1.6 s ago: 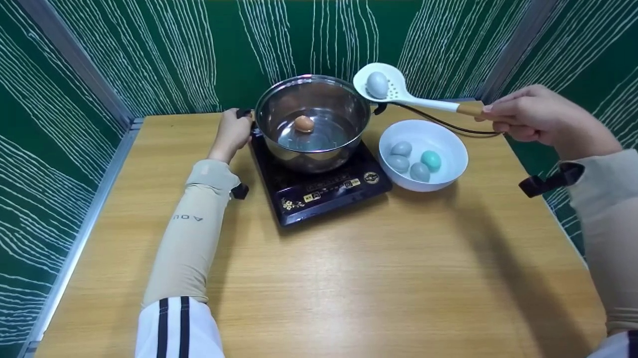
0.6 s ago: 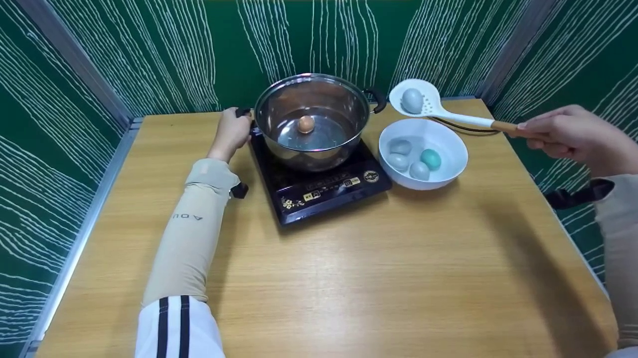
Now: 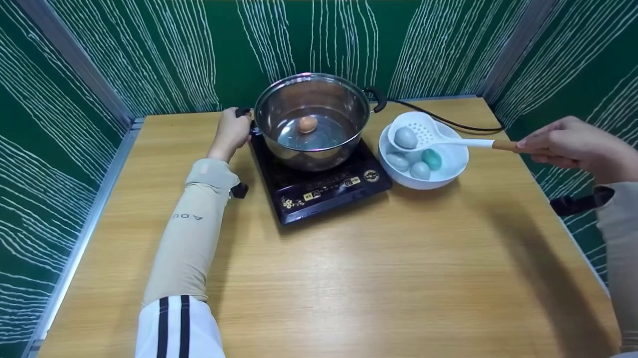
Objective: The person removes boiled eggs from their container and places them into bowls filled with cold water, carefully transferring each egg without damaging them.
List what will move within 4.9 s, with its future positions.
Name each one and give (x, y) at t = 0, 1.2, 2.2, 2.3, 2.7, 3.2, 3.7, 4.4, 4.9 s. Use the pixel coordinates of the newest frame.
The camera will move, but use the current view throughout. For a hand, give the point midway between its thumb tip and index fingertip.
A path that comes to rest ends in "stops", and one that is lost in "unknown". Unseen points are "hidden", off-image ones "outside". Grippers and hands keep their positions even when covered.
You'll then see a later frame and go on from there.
white slotted spoon with wooden handle: (454, 142) (457, 105) (431, 64) (427, 66) (407, 74) (387, 85) (373, 96) (362, 104) (352, 116)
brown egg: (307, 124) (307, 124) (307, 124) (307, 124) (307, 124) (307, 124) (307, 124) (307, 124) (304, 141)
right hand: (525, 146) (533, 114) (502, 85) (497, 85) (476, 90) (453, 93) (433, 100) (420, 103) (409, 110)

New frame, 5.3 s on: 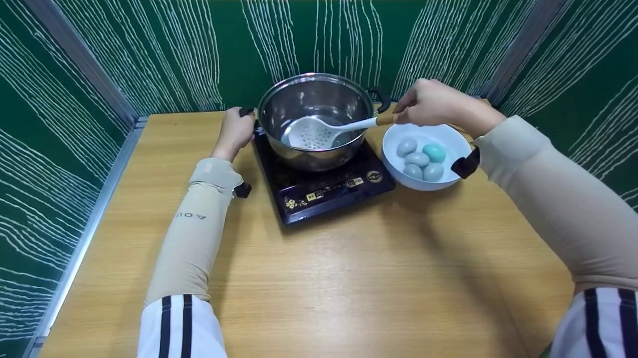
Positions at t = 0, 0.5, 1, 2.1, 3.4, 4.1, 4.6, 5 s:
white slotted spoon with wooden handle: (347, 127) (340, 135) (338, 135) (362, 112) (410, 103) (443, 100) (459, 114) (458, 138)
brown egg: (304, 143) (295, 140) (285, 137) (317, 95) (363, 81) (397, 74) (410, 96) (407, 126)
right hand: (408, 117) (402, 122) (400, 129) (424, 118) (479, 117) (516, 113) (533, 126) (532, 143)

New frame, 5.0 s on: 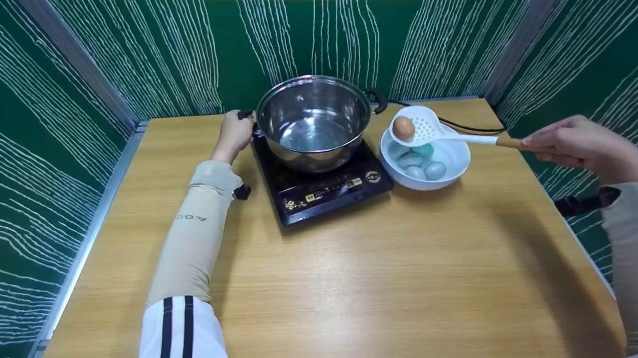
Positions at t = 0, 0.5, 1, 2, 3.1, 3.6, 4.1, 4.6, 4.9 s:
white slotted spoon with wooden handle: (456, 138) (453, 149) (460, 129) (463, 86) (429, 76) (411, 82) (402, 90) (388, 108) (379, 124)
brown egg: (404, 127) (396, 155) (403, 169) stops
right hand: (529, 143) (529, 147) (536, 133) (521, 109) (486, 102) (471, 107) (468, 117) (458, 130) (450, 141)

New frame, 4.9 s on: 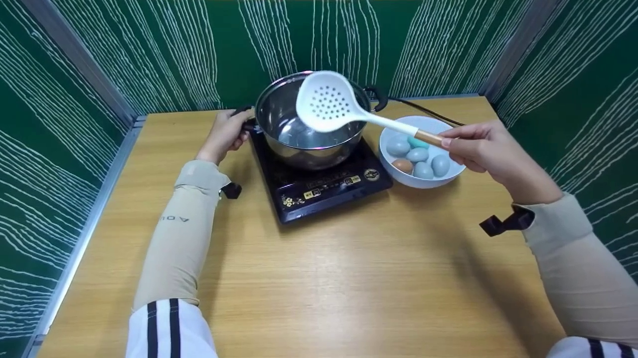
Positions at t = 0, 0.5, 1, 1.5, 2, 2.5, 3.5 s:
white slotted spoon with wooden handle: (379, 120) (369, 141) (360, 163) (346, 192) (332, 223) (327, 242) (328, 245)
left hand: (264, 115) (252, 116) (248, 123) (246, 134) (247, 141) (249, 145) (251, 156)
right hand: (450, 138) (442, 154) (434, 171) (416, 195) (402, 219) (391, 236) (391, 241)

